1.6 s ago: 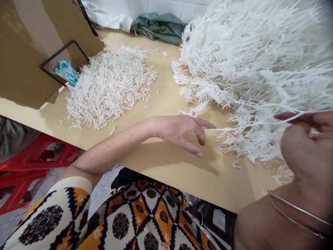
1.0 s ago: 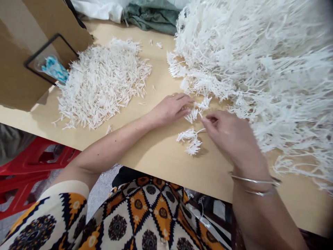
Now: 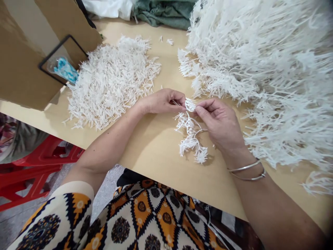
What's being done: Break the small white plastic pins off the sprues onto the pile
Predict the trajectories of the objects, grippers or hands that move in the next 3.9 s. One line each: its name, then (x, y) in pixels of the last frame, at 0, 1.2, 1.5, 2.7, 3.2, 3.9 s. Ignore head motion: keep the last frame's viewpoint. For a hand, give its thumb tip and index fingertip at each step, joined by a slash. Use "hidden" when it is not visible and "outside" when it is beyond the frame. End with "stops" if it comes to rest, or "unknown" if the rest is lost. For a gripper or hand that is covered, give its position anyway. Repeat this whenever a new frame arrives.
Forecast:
white plastic branched sprue: (191, 130) (202, 150) (187, 113) (185, 138) (181, 137) (185, 145)
left hand: (185, 111)/(182, 111) (195, 128)/(196, 128) (177, 92)/(175, 93) (174, 114)/(181, 116) (171, 113)/(178, 112) (184, 123)/(178, 124)
right hand: (195, 109)/(197, 109) (215, 101)/(210, 100) (210, 103)/(204, 102) (193, 113)/(190, 109) (181, 120)/(183, 113) (182, 119)/(183, 115)

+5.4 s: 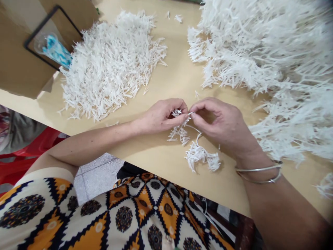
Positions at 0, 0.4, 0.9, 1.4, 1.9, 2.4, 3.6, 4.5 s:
white plastic branched sprue: (194, 139) (193, 136) (194, 136) (194, 141) (193, 140) (196, 150) (190, 126) (191, 124)
left hand: (190, 115)/(185, 118) (191, 111)/(184, 113) (193, 111)/(185, 112) (190, 118)/(184, 118) (189, 118)/(185, 118) (191, 128)/(188, 127) (183, 97)/(178, 92) (186, 97)/(177, 99)
right hand: (191, 116)/(189, 115) (190, 111)/(189, 111) (196, 107)/(192, 103) (192, 117)/(189, 117) (190, 117)/(192, 116) (201, 102)/(204, 92) (184, 108)/(186, 101) unknown

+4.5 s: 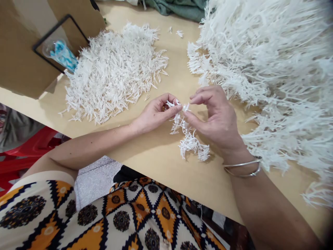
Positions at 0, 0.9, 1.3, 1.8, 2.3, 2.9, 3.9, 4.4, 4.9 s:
white plastic branched sprue: (189, 132) (187, 130) (188, 133) (187, 138) (188, 139) (188, 132) (190, 135) (188, 138) (184, 137)
left hand: (185, 107)/(177, 107) (184, 106)/(177, 107) (185, 112)/(183, 98) (180, 112)/(176, 111) (185, 112)/(176, 109) (173, 90)/(172, 81) (187, 115)/(182, 113) (187, 108)/(180, 106) (183, 104)/(178, 104)

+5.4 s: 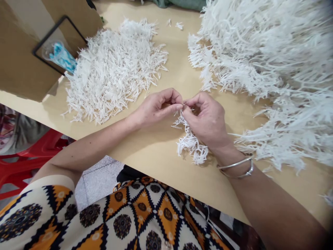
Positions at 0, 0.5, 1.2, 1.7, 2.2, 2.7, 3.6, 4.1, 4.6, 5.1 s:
white plastic branched sprue: (189, 135) (195, 119) (190, 128) (191, 129) (191, 129) (191, 130) (191, 127) (197, 125) (193, 123) (191, 126)
left hand: (187, 106)/(179, 106) (160, 74)/(154, 60) (182, 98)/(179, 98) (172, 86)/(167, 90) (177, 95)/(176, 90) (184, 105)/(177, 110) (183, 102)/(180, 97) (190, 113)/(188, 113) (183, 105)/(185, 101) (189, 106)/(180, 108)
right hand: (181, 108)/(186, 109) (195, 97)/(200, 97) (182, 103)/(187, 103) (180, 104)/(188, 107) (182, 104)/(187, 105) (183, 107)/(184, 106) (185, 102)/(189, 105) (192, 98)/(198, 101) (190, 100)/(195, 102) (188, 99)/(194, 102)

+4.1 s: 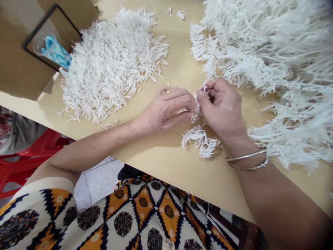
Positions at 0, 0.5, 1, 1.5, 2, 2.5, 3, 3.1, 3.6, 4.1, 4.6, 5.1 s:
white plastic branched sprue: (200, 122) (196, 120) (194, 124) (194, 126) (200, 119) (195, 121) (193, 123) (194, 122) (208, 113) (196, 117) (194, 119) (197, 118)
left hand: (194, 109)/(191, 109) (185, 101)/(188, 97) (192, 102)/(182, 104) (190, 105)/(182, 106) (169, 79)/(166, 67) (189, 103)/(181, 106) (177, 100)/(178, 99) (179, 98)/(179, 98) (176, 94)/(174, 93) (191, 102)/(193, 96) (188, 107)/(181, 106) (180, 101)/(175, 103)
right hand: (195, 93)/(201, 96) (193, 95)/(198, 98) (191, 95)/(197, 98) (187, 99)/(192, 100) (202, 89)/(211, 92) (191, 94)/(197, 96) (190, 96)/(197, 98) (193, 93)/(201, 97) (217, 81)/(226, 85) (197, 89)/(206, 93) (193, 91)/(202, 95) (199, 88)/(207, 91)

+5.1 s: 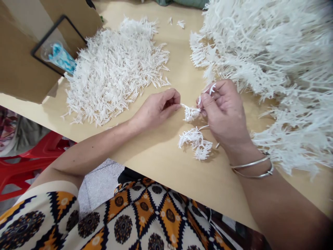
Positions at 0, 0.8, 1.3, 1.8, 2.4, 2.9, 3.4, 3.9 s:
white plastic branched sprue: (197, 122) (196, 126) (202, 115) (195, 121) (191, 126) (195, 125) stops
left hand: (180, 106)/(176, 107) (181, 109)/(176, 111) (168, 80)/(163, 64) (182, 102)/(185, 104) (188, 108)/(179, 109) (158, 77)/(153, 78) (182, 109)/(191, 104) (184, 109)/(179, 114)
right hand: (199, 94)/(206, 97) (188, 109)/(187, 109) (197, 95)/(204, 95) (186, 102)/(192, 101) (182, 109)/(188, 107) (190, 112)/(192, 111) (189, 105)/(192, 104) (186, 104)/(193, 105)

